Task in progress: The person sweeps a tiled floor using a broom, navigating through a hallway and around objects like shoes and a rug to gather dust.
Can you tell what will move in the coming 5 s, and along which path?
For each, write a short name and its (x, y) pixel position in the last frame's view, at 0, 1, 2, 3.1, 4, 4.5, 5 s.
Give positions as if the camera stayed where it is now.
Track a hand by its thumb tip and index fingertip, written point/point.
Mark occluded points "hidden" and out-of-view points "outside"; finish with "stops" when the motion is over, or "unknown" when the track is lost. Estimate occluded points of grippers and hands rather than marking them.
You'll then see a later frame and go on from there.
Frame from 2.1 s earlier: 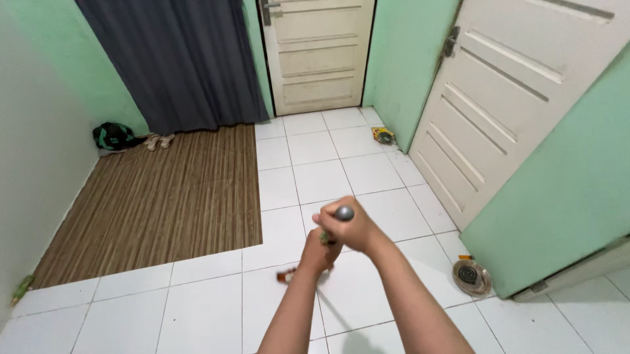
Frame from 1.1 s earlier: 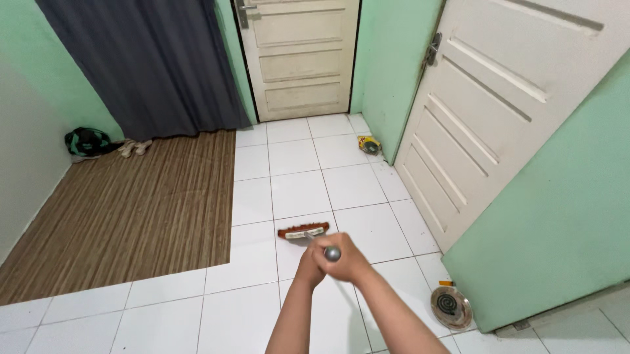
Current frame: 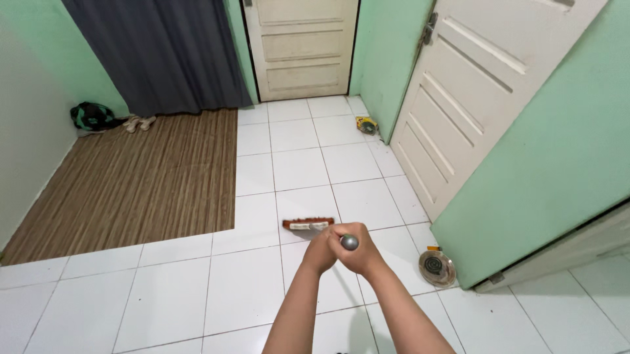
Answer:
broom with red head and gray handle: (320, 229) (355, 190) (440, 247) (465, 321) (338, 299) (381, 314) (259, 305)
left hand: (345, 238)/(346, 235) (378, 203)/(377, 202) (447, 251)/(438, 263) (472, 320)/(466, 316) (363, 288)/(363, 284) (389, 297)/(383, 309) (292, 304)/(294, 301)
right hand: (331, 235)/(344, 243) (372, 188)/(381, 199) (444, 199)/(466, 224) (480, 278)/(494, 314) (363, 312)/(379, 319) (365, 284)/(388, 312) (258, 328)/(277, 340)

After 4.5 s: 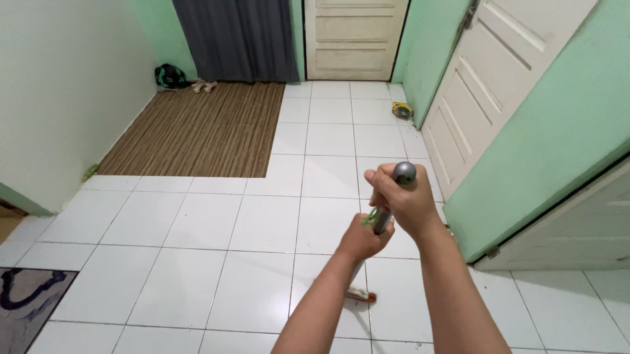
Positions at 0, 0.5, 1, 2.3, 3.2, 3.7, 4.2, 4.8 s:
broom with red head and gray handle: (379, 222) (285, 216) (295, 218) (247, 245) (155, 301) outside outside outside
left hand: (391, 225)/(385, 236) (311, 230)/(314, 231) (320, 221)/(310, 237) (278, 237)/(270, 251) (195, 275)/(192, 284) (93, 344)/(97, 346) (56, 333)/(67, 349) outside
right hand: (367, 176)/(381, 201) (282, 219)/(295, 231) (274, 166)/(283, 192) (219, 212)/(237, 237) (89, 281)/(122, 296) outside outside outside

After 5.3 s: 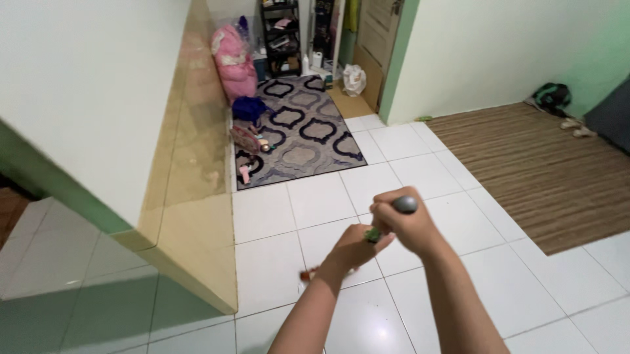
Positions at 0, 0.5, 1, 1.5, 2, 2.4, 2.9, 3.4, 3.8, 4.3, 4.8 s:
broom with red head and gray handle: (373, 236) (276, 210) (264, 222) (284, 243) (220, 269) (245, 297) (282, 324) (331, 306) outside (407, 303) (461, 344)
left hand: (388, 240)/(378, 250) (325, 211)/(320, 214) (297, 220)/(301, 224) (308, 240)/(301, 253) (257, 270)/(262, 273) (276, 294)/(268, 298) (316, 313)/(306, 328) (365, 310)/(366, 311) outside (437, 316)/(433, 315) outside
right hand: (371, 209)/(387, 227) (300, 200)/(310, 211) (273, 222)/(281, 232) (257, 200)/(272, 220) (195, 290)/(208, 303) (215, 282)/(227, 306) (256, 279)/(268, 321) (336, 329)/(350, 351) (458, 347)/outside (448, 333)/outside (481, 322)/outside

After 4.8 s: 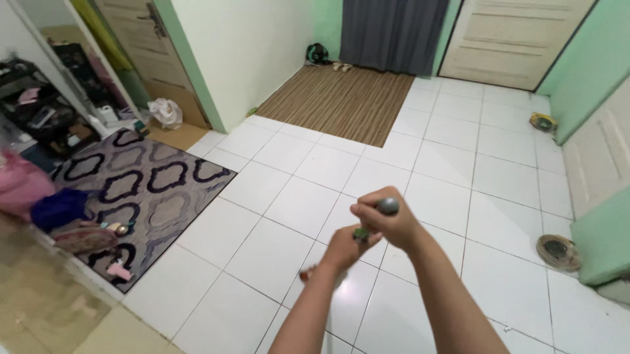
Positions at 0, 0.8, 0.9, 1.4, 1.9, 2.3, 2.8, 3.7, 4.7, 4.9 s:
broom with red head and gray handle: (361, 235) (348, 222) (355, 221) (443, 226) (414, 221) (505, 232) (511, 230) (620, 276) outside outside
left hand: (377, 238)/(372, 244) (368, 244)/(369, 243) (379, 236)/(383, 235) (453, 237)/(434, 247) (424, 252)/(421, 236) (516, 238)/(495, 253) (514, 235)/(505, 238) (612, 281)/(595, 287) outside outside
right hand: (354, 210)/(376, 225) (356, 238)/(366, 247) (369, 228)/(378, 239) (451, 176)/(466, 203) (427, 243)/(440, 249) (513, 198)/(542, 217) (545, 208)/(562, 231) outside outside outside

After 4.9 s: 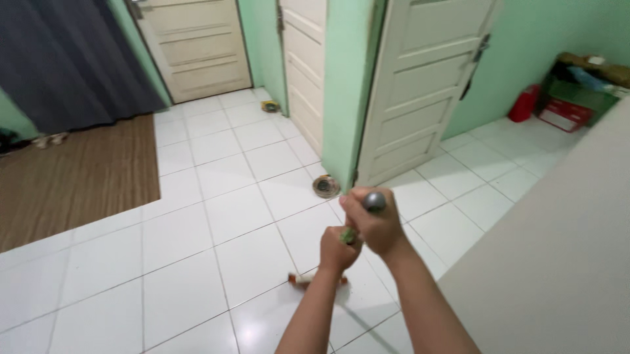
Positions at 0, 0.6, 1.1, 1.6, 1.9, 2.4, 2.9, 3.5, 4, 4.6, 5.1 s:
broom with red head and gray handle: (348, 237) (362, 253) (401, 257) (369, 279) (428, 297) (441, 328) outside outside outside outside outside
left hand: (361, 234)/(355, 243) (375, 254)/(373, 240) (409, 259)/(400, 264) (388, 292)/(394, 283) (439, 297)/(429, 307) (477, 318)/(470, 322) outside outside outside (326, 324)/(324, 326) (312, 343)/(308, 350)
right hand: (346, 201)/(356, 222) (363, 233)/(371, 248) (405, 208)/(412, 239) (381, 293)/(389, 304) (430, 265)/(451, 297) (501, 333)/outside outside outside outside outside outside

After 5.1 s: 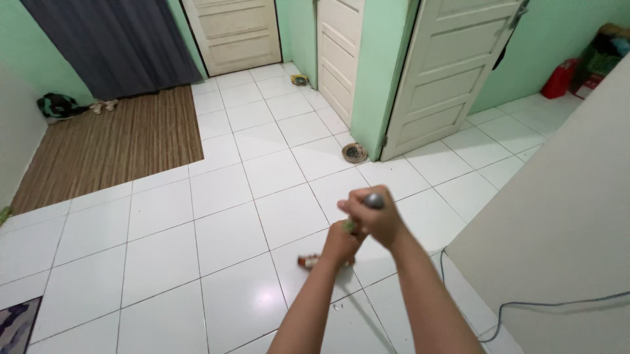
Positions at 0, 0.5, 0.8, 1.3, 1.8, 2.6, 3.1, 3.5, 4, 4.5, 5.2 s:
broom with red head and gray handle: (350, 227) (323, 225) (277, 237) (317, 238) (262, 276) (302, 286) outside outside outside outside outside
left hand: (365, 232)/(361, 240) (343, 216)/(339, 222) (308, 243)/(301, 227) (332, 230)/(328, 248) (288, 251)/(290, 254) (308, 269)/(306, 281) outside outside outside outside (345, 327)/(339, 341)
right hand: (342, 204)/(360, 222) (319, 189)/(330, 206) (294, 225)/(308, 241) (297, 204)/(315, 226) (286, 256)/(302, 269) (275, 257)/(309, 278) outside outside outside outside outside

